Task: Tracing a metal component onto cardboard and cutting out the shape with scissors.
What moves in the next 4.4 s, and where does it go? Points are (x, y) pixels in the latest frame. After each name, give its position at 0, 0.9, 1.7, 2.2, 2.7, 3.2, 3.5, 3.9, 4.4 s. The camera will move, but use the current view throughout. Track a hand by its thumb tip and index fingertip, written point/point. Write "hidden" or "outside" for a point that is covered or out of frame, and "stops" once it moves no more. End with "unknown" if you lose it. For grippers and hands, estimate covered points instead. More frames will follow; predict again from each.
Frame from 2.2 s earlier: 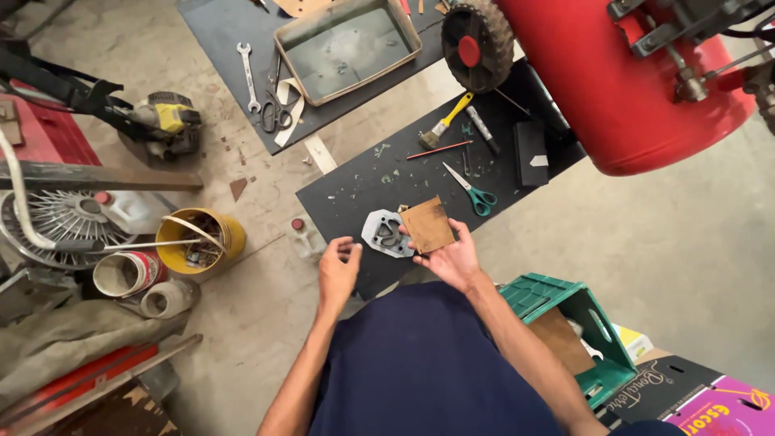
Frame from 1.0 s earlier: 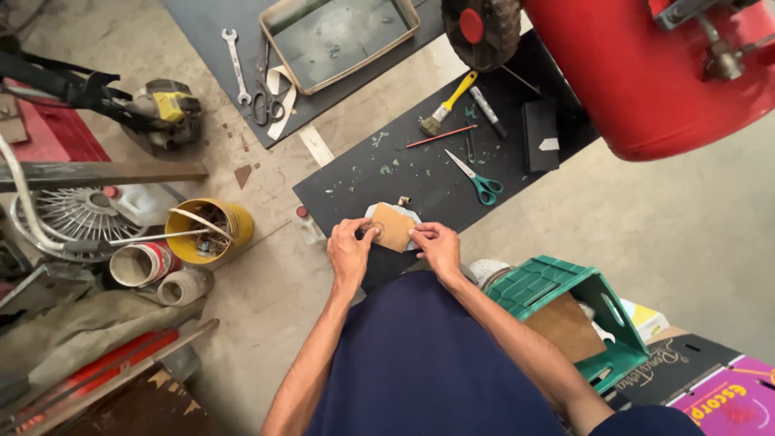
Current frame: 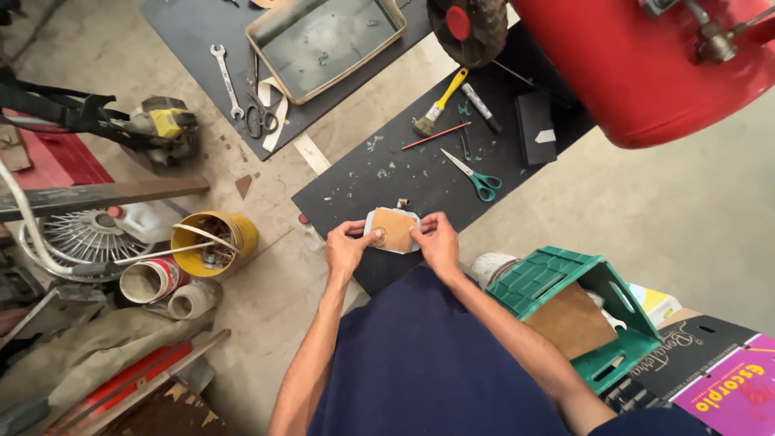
left hand: (382, 234)/(368, 223) (377, 233)/(368, 223) (422, 232)/(426, 218) (370, 200)/(337, 184) (407, 253)/(421, 245) (408, 225)/(393, 202) (361, 266)/(360, 236) (363, 273)/(373, 242) (371, 267)/(377, 238)
right hand: (413, 230)/(424, 224) (380, 245)/(371, 220) (361, 247)/(337, 215) (359, 227)/(338, 200) (361, 222)/(339, 193) (357, 227)/(343, 199) (362, 228)/(341, 200) (357, 232)/(339, 200) (357, 222)/(348, 200)

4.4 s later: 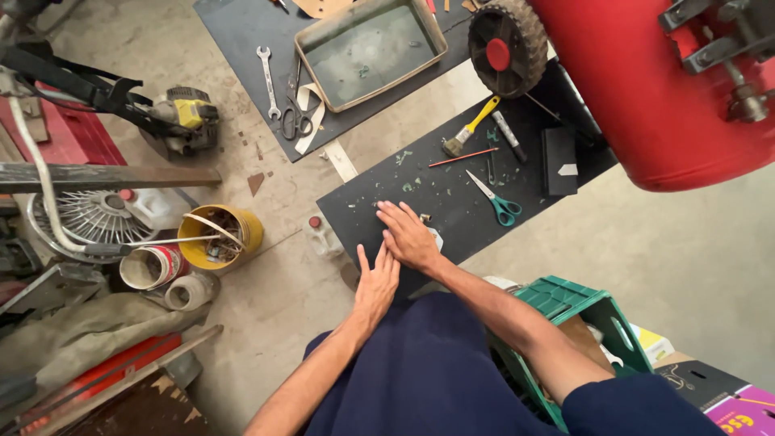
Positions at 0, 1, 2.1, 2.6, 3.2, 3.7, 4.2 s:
left hand: (389, 279)/(399, 251) (393, 284)/(405, 246) (390, 280)/(410, 242) (381, 283)/(405, 249) (394, 290)/(408, 249) (420, 289)/(421, 249) (423, 293)/(423, 249)
right hand: (383, 233)/(376, 210) (418, 268)/(408, 244) (424, 268)/(415, 246) (430, 271)/(416, 245) (437, 273)/(415, 244) (447, 266)/(426, 240) (457, 232)/(438, 212)

